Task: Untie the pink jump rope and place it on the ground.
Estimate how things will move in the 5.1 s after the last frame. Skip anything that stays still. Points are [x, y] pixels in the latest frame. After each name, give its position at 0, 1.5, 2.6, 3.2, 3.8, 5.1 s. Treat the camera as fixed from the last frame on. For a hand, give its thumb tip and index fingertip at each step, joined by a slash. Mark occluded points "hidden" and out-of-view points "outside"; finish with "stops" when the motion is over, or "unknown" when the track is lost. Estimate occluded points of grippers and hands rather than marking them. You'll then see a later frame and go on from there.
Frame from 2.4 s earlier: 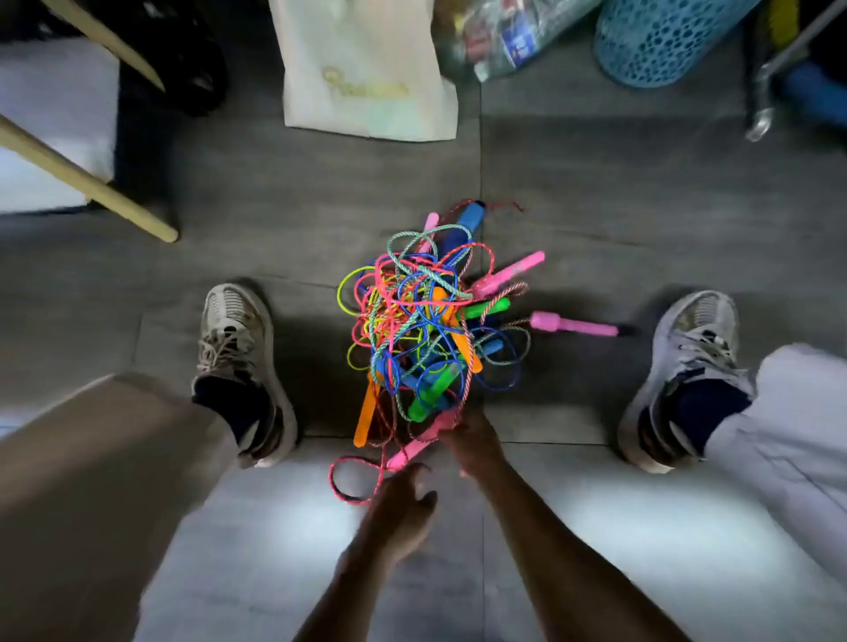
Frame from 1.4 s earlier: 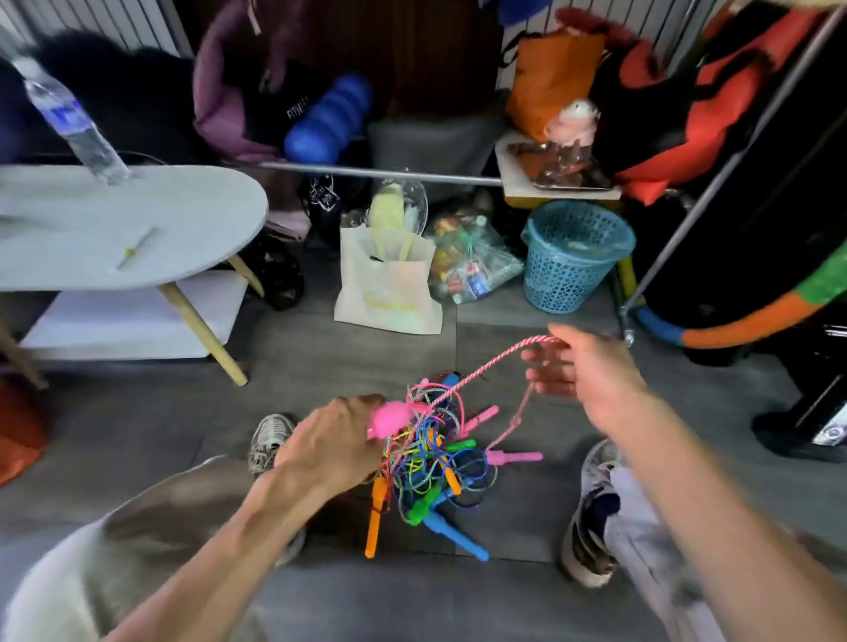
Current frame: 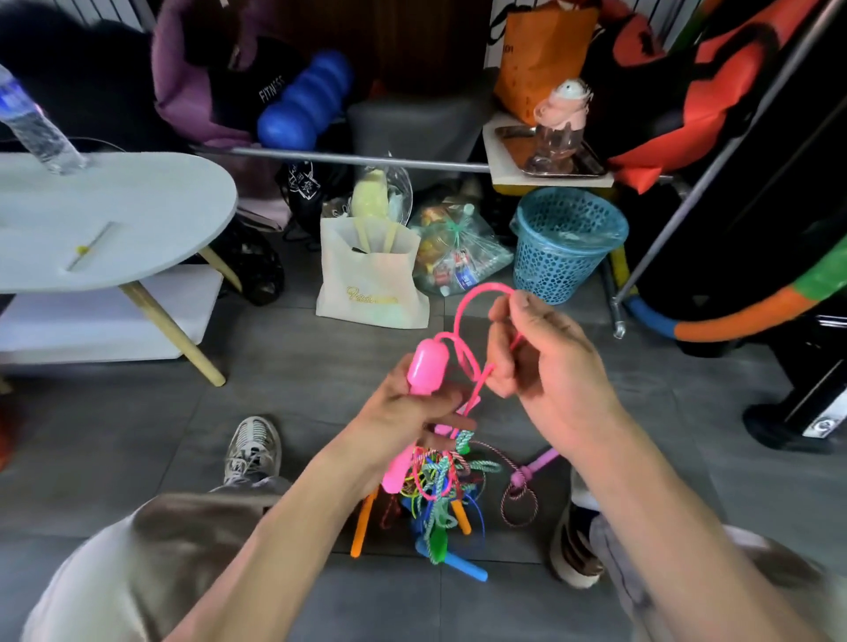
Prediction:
solid pink jump rope: [443, 364] [405, 360] [353, 344] [449, 385] [365, 341] [436, 344]
yellow jump rope with orange handles: [410, 496] [403, 493] [398, 509] [418, 500] [398, 453] [424, 435]
green-handled jump rope: [439, 503] [436, 469] [388, 517] [425, 513] [423, 492] [458, 448]
blue jump rope: [447, 529] [429, 489] [390, 489] [415, 517] [426, 492] [445, 491]
left hand: [470, 402]/[459, 373] [431, 375]/[431, 387] [381, 306]/[384, 303] [449, 423]/[449, 414] [387, 311]/[393, 308] [424, 355]/[426, 369]
right hand: [509, 296]/[490, 321] [453, 334]/[431, 310] [392, 432]/[380, 434] [472, 292]/[452, 294] [431, 414]/[415, 405] [506, 294]/[488, 300]

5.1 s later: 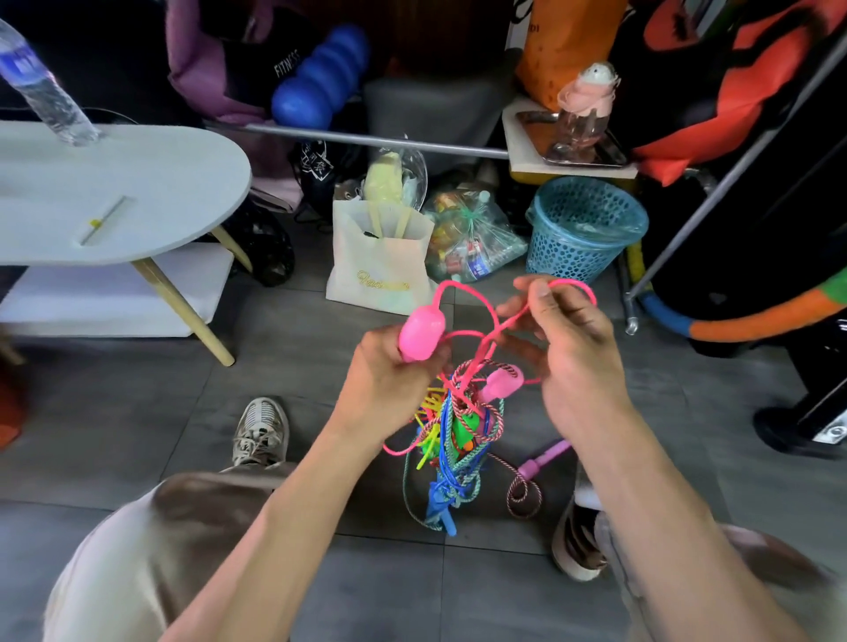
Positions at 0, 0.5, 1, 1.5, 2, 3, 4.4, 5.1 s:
solid pink jump rope: [450, 334] [400, 343] [387, 338] [458, 344] [472, 326] [469, 358] [385, 341] [494, 380]
yellow jump rope with orange handles: [431, 424] [408, 449] [387, 451] [421, 358] [463, 388] [516, 445] [475, 392] [489, 519]
green-handled jump rope: [463, 437] [411, 450] [414, 465] [478, 423] [506, 414] [495, 454] [467, 417] [497, 506]
blue jump rope: [450, 479] [413, 470] [405, 491] [442, 461] [463, 476] [453, 496] [410, 482] [410, 482]
left hand: [443, 344]/[445, 359] [443, 334]/[446, 336] [425, 329]/[438, 326] [484, 382]/[474, 374] [409, 349]/[403, 351] [502, 384]/[492, 385] [383, 298]/[382, 322] [529, 408]/[507, 421]
right hand: [531, 285]/[513, 291] [458, 379]/[431, 353] [420, 389]/[425, 405] [492, 311]/[486, 342] [605, 273]/[588, 300] [473, 339]/[466, 326] [514, 329]/[507, 343] [556, 281]/[532, 281]

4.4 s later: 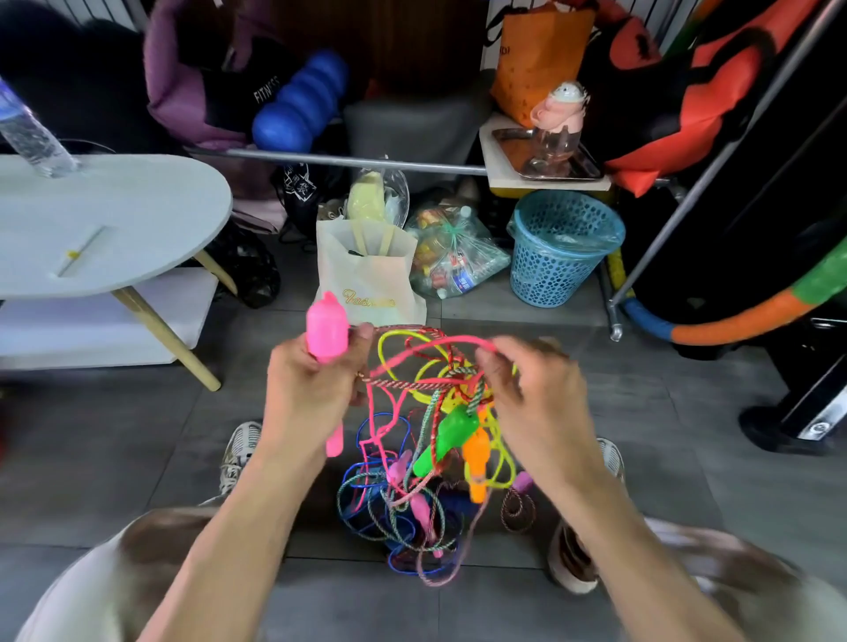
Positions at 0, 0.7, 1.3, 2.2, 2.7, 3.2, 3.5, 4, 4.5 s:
solid pink jump rope: [364, 364] [471, 399] [355, 359] [366, 360] [359, 387] [381, 376] [445, 386] [430, 385] [443, 395]
yellow jump rope with orange handles: [457, 410] [472, 541] [436, 470] [440, 443] [402, 505] [424, 487] [450, 485] [461, 458] [465, 549]
green-handled jump rope: [443, 439] [473, 529] [429, 511] [539, 441] [557, 499] stops
left hand: [360, 322]/[360, 346] [508, 426]/[487, 439] [377, 325]/[395, 313] [387, 343]/[386, 364] [368, 329]/[387, 335] [422, 379]/[430, 345] [476, 423]/[479, 417] [425, 372]/[431, 378] [385, 394]/[392, 389]
right hand: [491, 347]/[484, 361] [527, 300]/[503, 301] [423, 392]/[430, 413] [469, 385]/[456, 356] [394, 465]/[382, 461] [438, 350]/[434, 389] [479, 314]/[462, 365] [556, 284]/[546, 349] [525, 302]/[517, 350]

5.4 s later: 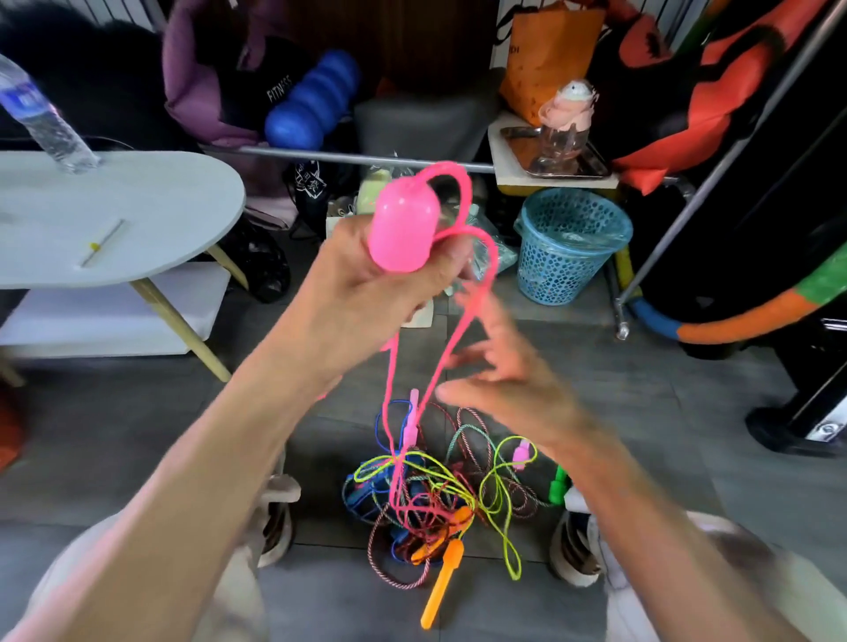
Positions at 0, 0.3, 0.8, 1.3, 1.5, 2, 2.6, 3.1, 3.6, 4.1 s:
solid pink jump rope: [417, 265] [354, 191] [457, 390] [369, 340] [345, 333] [346, 324] [350, 387] [425, 407] [434, 392] [382, 388]
pink and white striped jump rope: [443, 477] [443, 477] [443, 477] [443, 477] [443, 477] [443, 477] [443, 477] [443, 477] [443, 477] [422, 432]
left hand: [472, 243]/[477, 266] [333, 27]/[381, 64] [484, 448]/[469, 411] [395, 278]/[385, 296] [355, 268]/[346, 288] [330, 226]/[340, 236] [358, 355]/[353, 361] [422, 458]/[421, 402] [460, 423]/[445, 419] [411, 367]/[412, 367]
right hand: [427, 404]/[423, 311] [415, 435]/[447, 455] [534, 283]/[517, 303] [406, 452]/[390, 406] [425, 417]/[401, 375] [378, 467]/[354, 481] [493, 344]/[480, 360] [469, 383]/[453, 365] [482, 340]/[455, 326] [406, 452]/[407, 453]

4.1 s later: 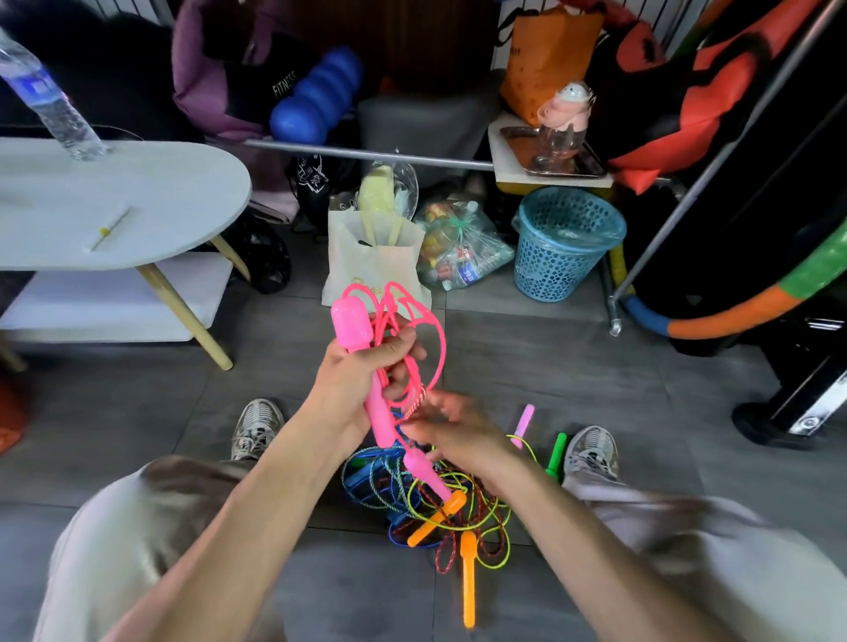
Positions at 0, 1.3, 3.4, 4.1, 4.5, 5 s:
solid pink jump rope: [386, 364] [344, 365] [398, 501] [391, 483] [355, 576] [320, 614]
pink and white striped jump rope: [423, 404] [505, 354] [579, 370] [611, 373] [592, 360] [509, 398]
left hand: [415, 342]/[416, 340] [364, 353]/[364, 344] [387, 513]/[390, 507] [393, 480]/[387, 480] [339, 594]/[335, 591] outside/[325, 629]
right hand: [407, 427]/[408, 428] [528, 338]/[503, 352] [725, 255]/[715, 304] [676, 246]/[653, 234] [649, 262]/[654, 253] [543, 307]/[544, 308]

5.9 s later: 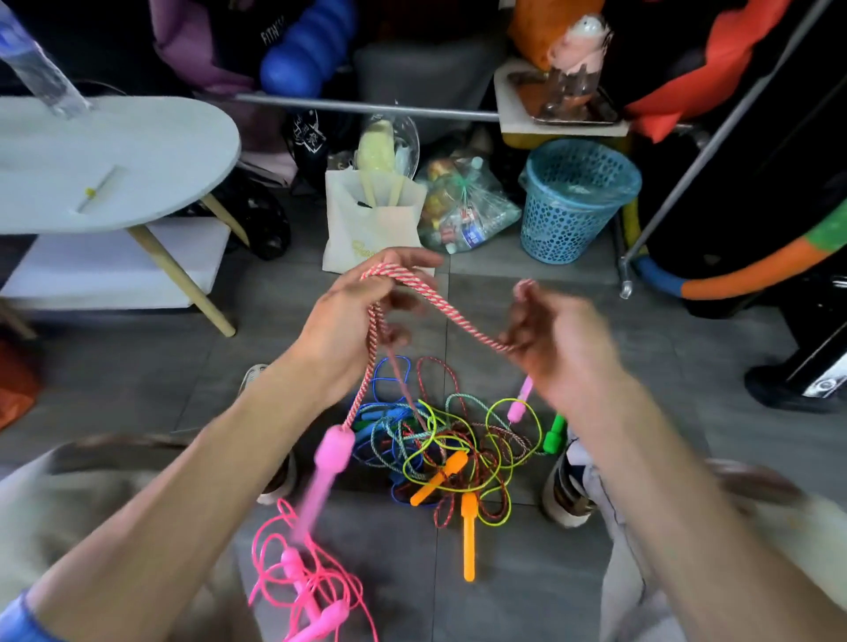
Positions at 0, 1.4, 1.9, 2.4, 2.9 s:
pink and white striped jump rope: [397, 304] [362, 300] [462, 322] [337, 298] [465, 299]
left hand: [394, 283]/[434, 276] [357, 202]/[387, 265] [481, 387]/[441, 391] [324, 202]/[334, 259] [484, 371]/[475, 384]
right hand: [513, 298]/[504, 299] [426, 423]/[415, 427] [511, 241]/[503, 212] [442, 401]/[441, 417] [521, 211]/[505, 211]

